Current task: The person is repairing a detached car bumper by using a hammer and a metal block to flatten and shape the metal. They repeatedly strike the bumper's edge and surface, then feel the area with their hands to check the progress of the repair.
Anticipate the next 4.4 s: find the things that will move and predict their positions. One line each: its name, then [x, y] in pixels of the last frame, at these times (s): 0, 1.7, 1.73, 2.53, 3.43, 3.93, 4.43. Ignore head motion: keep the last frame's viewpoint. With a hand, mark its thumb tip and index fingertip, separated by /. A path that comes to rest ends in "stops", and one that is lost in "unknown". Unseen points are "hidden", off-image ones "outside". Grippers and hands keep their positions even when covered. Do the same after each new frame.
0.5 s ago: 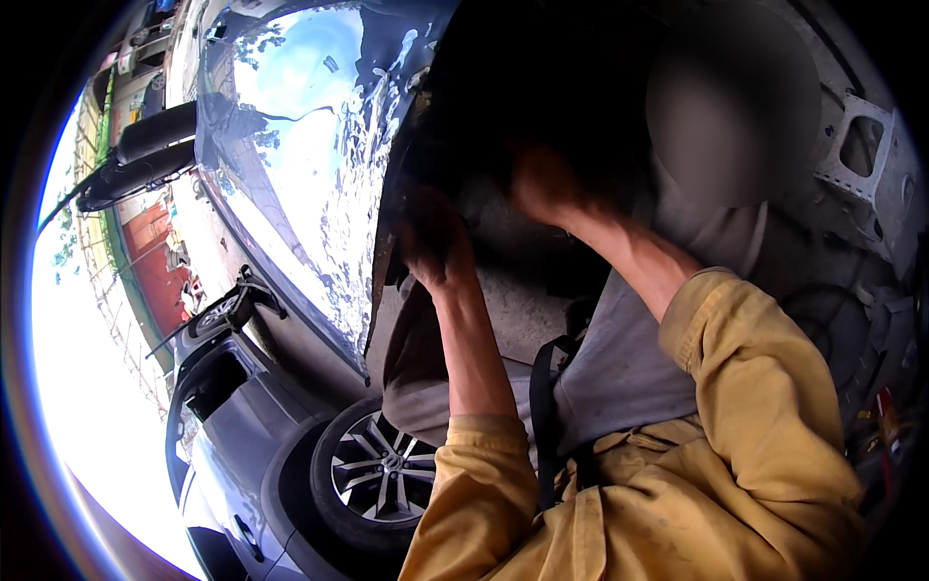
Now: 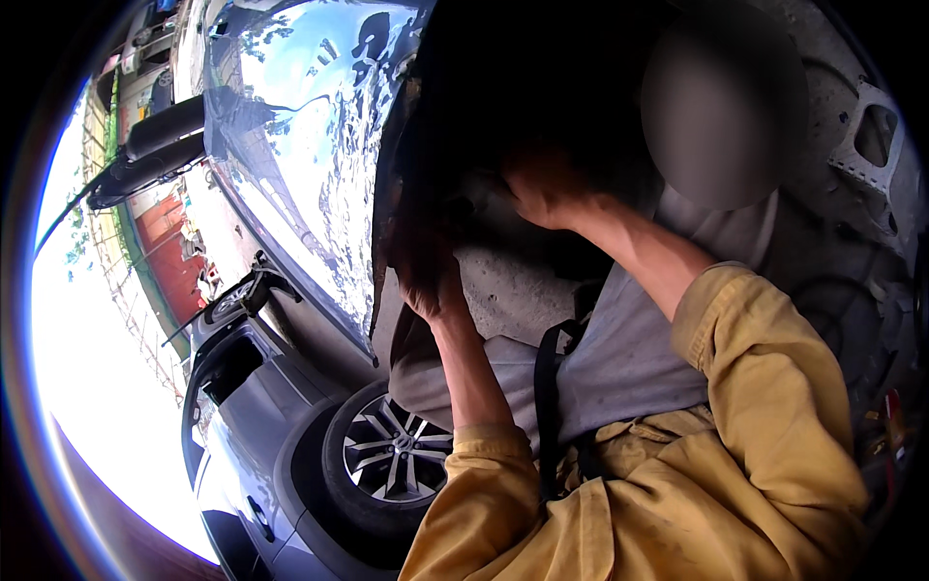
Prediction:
hammer with a slim dark handle: hidden [456, 229] [455, 233] [446, 244] [447, 251] [445, 241] [428, 239]
left hand: [395, 256]/[390, 227] [367, 288]/[379, 260] [366, 287]/[378, 259] [354, 316]/[364, 287] [361, 305]/[369, 279] [356, 307]/[367, 282] [363, 291]/[371, 275]
right hand: [488, 180]/[494, 162] [470, 239]/[469, 222] [471, 241]/[471, 225] [468, 263]/[464, 242] [463, 271]/[482, 262] [466, 255]/[472, 237] [473, 262]/[479, 247]

